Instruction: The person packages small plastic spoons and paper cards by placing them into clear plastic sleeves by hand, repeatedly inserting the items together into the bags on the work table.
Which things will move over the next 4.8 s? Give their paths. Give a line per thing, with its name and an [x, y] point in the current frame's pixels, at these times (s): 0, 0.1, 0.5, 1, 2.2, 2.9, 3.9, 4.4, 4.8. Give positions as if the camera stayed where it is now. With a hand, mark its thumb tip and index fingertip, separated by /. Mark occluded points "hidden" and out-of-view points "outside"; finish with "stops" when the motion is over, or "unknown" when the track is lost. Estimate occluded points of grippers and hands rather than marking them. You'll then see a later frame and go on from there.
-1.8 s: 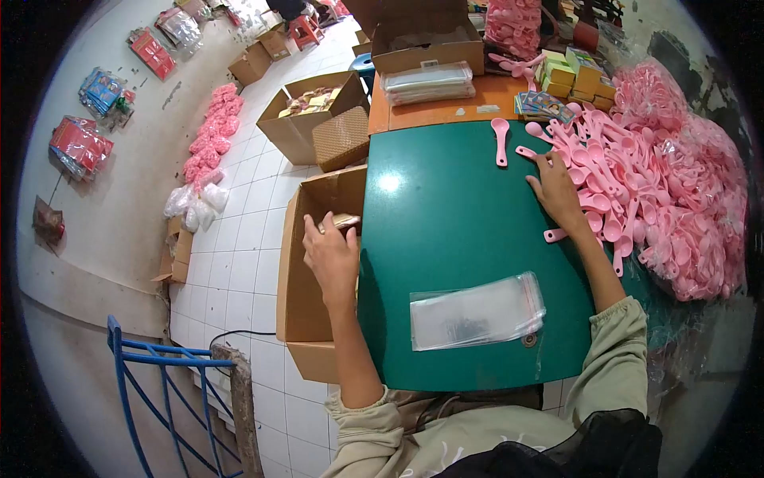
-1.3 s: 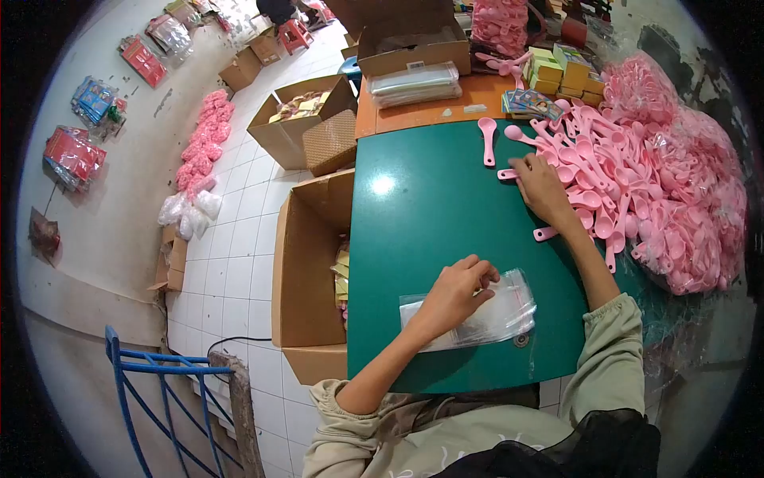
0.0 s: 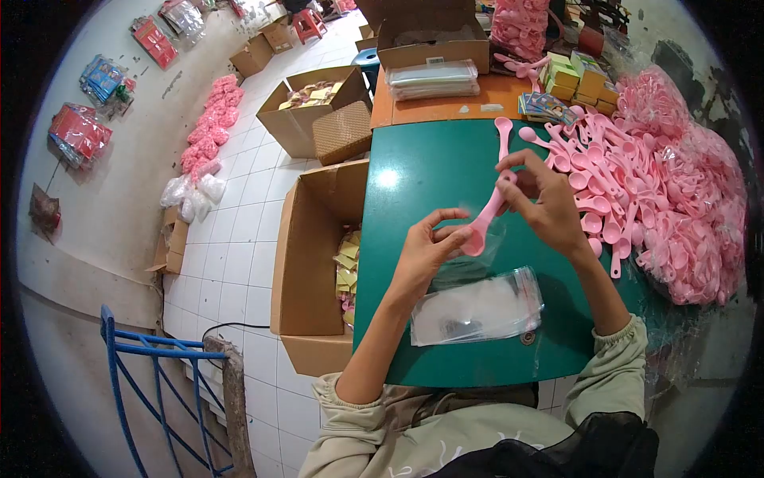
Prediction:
pink plastic spoon: [488, 215] [482, 226] [475, 213] [423, 179] [460, 209] [476, 233] [490, 173] [480, 193] [473, 206]
clear plastic sleeve: [466, 253] [466, 253] [481, 211] [437, 163] [468, 197] [483, 221] [498, 172] [459, 189] [461, 188]
picture card with yellow back: hidden hidden hidden [564, 112] [524, 175] [509, 207] [492, 164] [457, 178] [458, 179]
left hand: [469, 227]/[465, 217] [466, 221]/[469, 215] [475, 170]/[487, 183] [419, 132]/[435, 141] [479, 162]/[489, 172] [506, 196]/[491, 151] [443, 176]/[417, 140] [450, 225]/[440, 199] [445, 219]/[440, 205]
right hand: [502, 184]/[504, 169] [497, 192]/[501, 175] [520, 179]/[506, 176] [568, 113]/[573, 110] [552, 158]/[541, 146] [524, 208]/[527, 199] [516, 171]/[525, 170] [475, 239]/[473, 227] [466, 246]/[468, 236]

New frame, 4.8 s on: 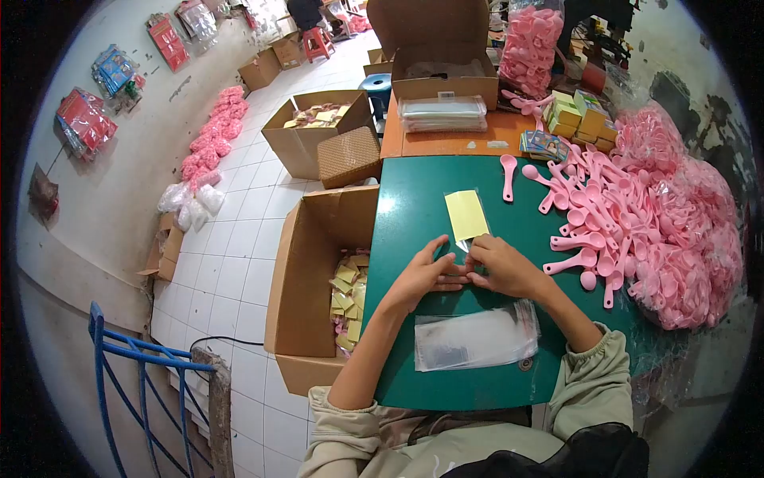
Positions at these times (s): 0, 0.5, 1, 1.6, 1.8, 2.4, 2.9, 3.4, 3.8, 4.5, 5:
pink plastic spoon: [484, 241] [475, 255] [483, 260] [492, 245] [492, 249] [492, 252] [491, 254] hidden hidden hidden hidden
pink plastic spoon: [509, 176] [509, 176] [509, 176] [509, 176] [509, 176] [509, 176] [509, 176] [509, 176] [509, 200] [526, 239] [514, 238]
clear plastic sleeve: [468, 223] [465, 239] [471, 247] [475, 234] [479, 236] [475, 232] [474, 233] [368, 224] hidden hidden hidden
clear plastic sleeve: [475, 337] [475, 337] [475, 337] [475, 337] [475, 337] [475, 337] [475, 337] [475, 337] [480, 336] [480, 294] [474, 293]
picture card with yellow back: [467, 215] [463, 228] [469, 230] [472, 222] [475, 227] [473, 227] [473, 229] [367, 220] hidden hidden hidden
left hand: [452, 252]/[447, 238] [459, 260]/[458, 236] [466, 267]/[475, 267] [462, 264]/[474, 251] [470, 265]/[471, 260] [470, 257]/[458, 247] [468, 258]/[460, 241] [366, 237]/[354, 219] [508, 316]/[506, 299] [491, 272]/[491, 264] [484, 264]/[483, 252]
right hand: [471, 278]/[474, 269] [487, 284]/[489, 276] [744, 251]/[744, 248] [494, 257]/[496, 245] [498, 258]/[502, 251] [497, 244]/[502, 241] [499, 248]/[491, 231] [507, 204]/[509, 185] [522, 213]/[524, 204] [542, 211]/[541, 206] [532, 211]/[531, 205]

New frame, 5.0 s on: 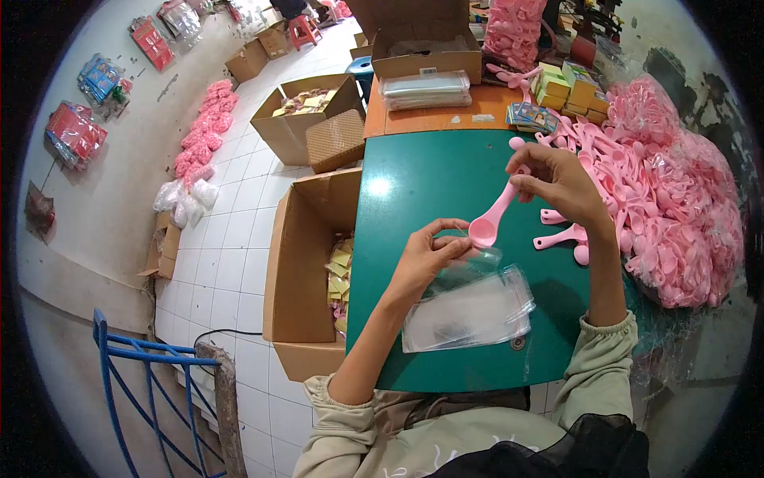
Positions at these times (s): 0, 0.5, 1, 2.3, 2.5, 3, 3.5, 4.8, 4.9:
pink plastic spoon: [498, 210] [479, 226] [442, 231] [445, 268] [456, 276] [465, 278] [466, 261] [476, 237] [471, 225]
clear plastic sleeve: [460, 270] [463, 255] [439, 246] [450, 252] [461, 265] [473, 265] [471, 248] [484, 227] [481, 219]
picture card with yellow back: hidden hidden hidden [495, 225] [495, 250] [483, 251] [483, 236] [489, 219] [484, 210]
left hand: [467, 239]/[467, 227] [462, 234]/[463, 223] [430, 217]/[448, 223] [446, 230]/[459, 225] [464, 245]/[476, 232] [503, 353]/[496, 338] outside [414, 233]/[429, 202] [417, 186]/[420, 175]
right hand: [514, 181]/[513, 175] [492, 196]/[492, 187] [473, 203]/[472, 198] [530, 205]/[523, 196] [518, 238]/[511, 226] [504, 245]/[515, 233] [503, 240]/[519, 226] [504, 216]/[512, 215] [505, 205]/[521, 207]

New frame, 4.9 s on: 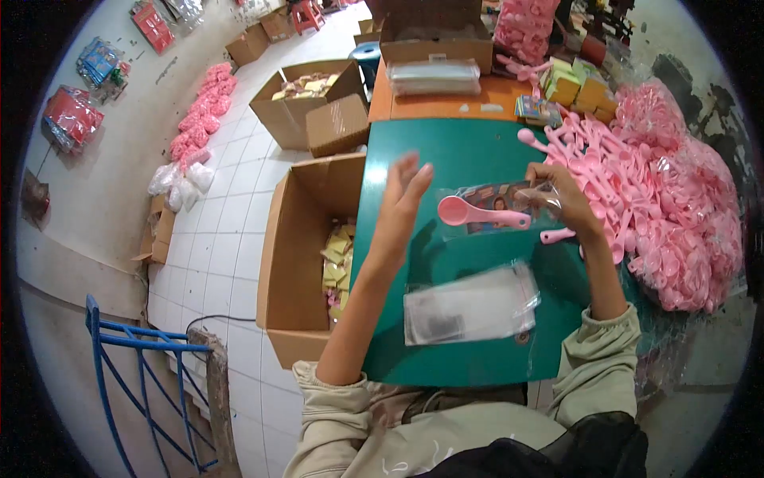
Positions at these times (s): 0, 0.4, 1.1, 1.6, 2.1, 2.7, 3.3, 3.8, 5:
pink plastic spoon: [559, 235] [559, 235] [559, 235] [559, 235] [559, 235] [559, 235] [559, 235] [559, 235] [563, 195]
clear plastic sleeve: [492, 209] [489, 207] [470, 195] [469, 191] [469, 204] [473, 207] [476, 198] [474, 200] hidden
clear plastic sleeve: [470, 304] [470, 304] [470, 304] [470, 304] [470, 304] [470, 304] [470, 304] [470, 304] [487, 286]
picture card with yellow back: [495, 201] [485, 200] [470, 178] [469, 182] [467, 193] [470, 194] [475, 193] [473, 196] hidden
left hand: [431, 171]/[432, 160] [442, 199]/[450, 196] [450, 219]/[435, 196] [447, 219]/[446, 204] [454, 229]/[454, 200] [459, 230]/[474, 227] [463, 232]/[459, 229] [464, 229]/[454, 217] [496, 276]/[497, 254]
right hand: [517, 196]/[532, 199] [513, 202]/[517, 203] [483, 233]/[479, 218] [466, 246]/[468, 235] [498, 253]/[497, 243] [630, 225]/[638, 201] [499, 227]/[502, 221] [496, 217]/[502, 216] [555, 197]/[556, 184]

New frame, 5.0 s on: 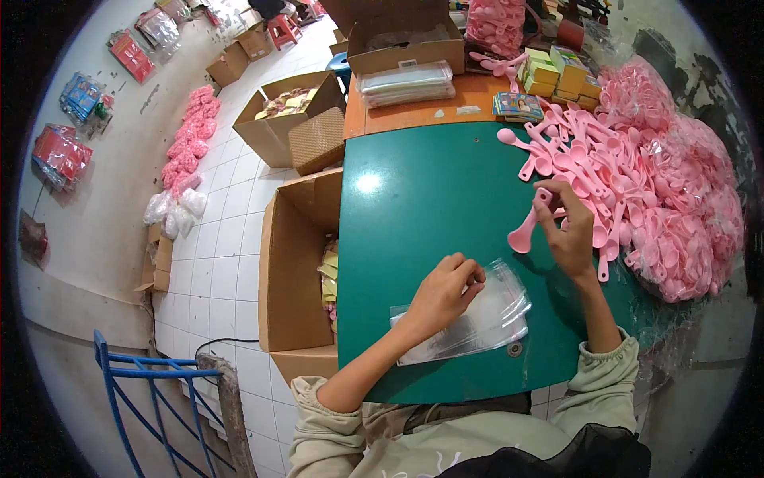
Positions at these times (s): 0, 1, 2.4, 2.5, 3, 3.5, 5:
pink plastic spoon: [530, 222] [515, 222] [501, 241] [501, 243] [482, 263] [444, 288] [434, 250]
clear plastic sleeve: [467, 307] [464, 295] [463, 300] [464, 300] [465, 283] [456, 274] [444, 241]
left hand: [482, 290]/[481, 268] [464, 258]/[462, 248] [470, 261]/[467, 245] [470, 261]/[468, 247] [461, 250]/[469, 251] [450, 244]/[464, 248] [447, 197]/[463, 203]
right hand: [537, 204]/[536, 189] [543, 196]/[546, 190] [524, 217]/[534, 203] [522, 218]/[535, 203] [502, 235]/[514, 224] [511, 135]/[504, 140] [546, 165]/[541, 154]

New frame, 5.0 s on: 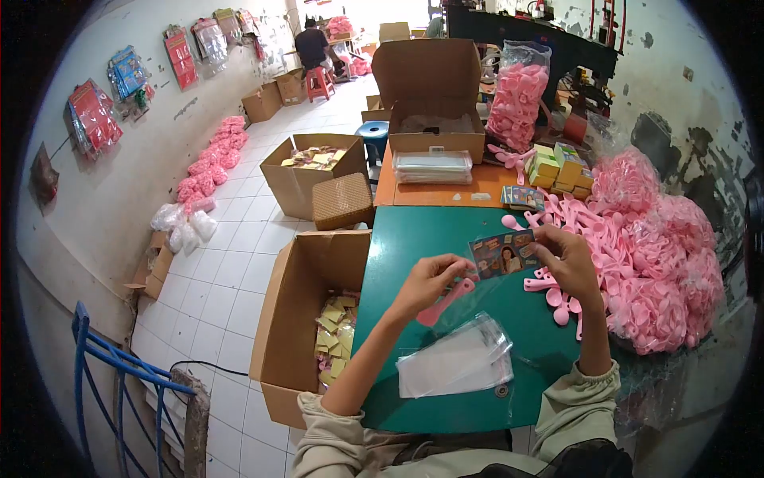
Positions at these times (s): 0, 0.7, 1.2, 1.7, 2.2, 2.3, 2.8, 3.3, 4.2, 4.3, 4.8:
pink plastic spoon: [446, 301] [453, 290] [452, 293] [476, 302] [487, 274] [488, 270] hidden hidden [462, 298] [465, 295] [473, 293]
clear plastic sleeve: [455, 295] [462, 281] [461, 285] [482, 290] [492, 265] [492, 261] [452, 274] [451, 274] [454, 282] [455, 281] [462, 281]
picture card with yellow back: [506, 253] [515, 258] [511, 261] [501, 281] [487, 258] [486, 256] [450, 265] [450, 267] [453, 271] stops
left hand: [463, 262]/[473, 268] [476, 251]/[481, 262] [477, 257]/[479, 265] [490, 276]/[485, 255] [459, 269]/[463, 241] [455, 264]/[449, 237] [440, 300]/[437, 277] [441, 295]/[437, 278] [445, 298]/[453, 300] [446, 296]/[455, 299] [449, 304]/[453, 303]
right hand: [536, 243]/[533, 235] [543, 247]/[540, 237] [539, 248]/[536, 242] [504, 285]/[505, 275] [515, 263]/[520, 261] [511, 259]/[515, 256] [465, 313]/[465, 302] [454, 320]/[455, 310] [685, 267]/[688, 251] [646, 275]/[650, 254] [479, 303]/[482, 294]

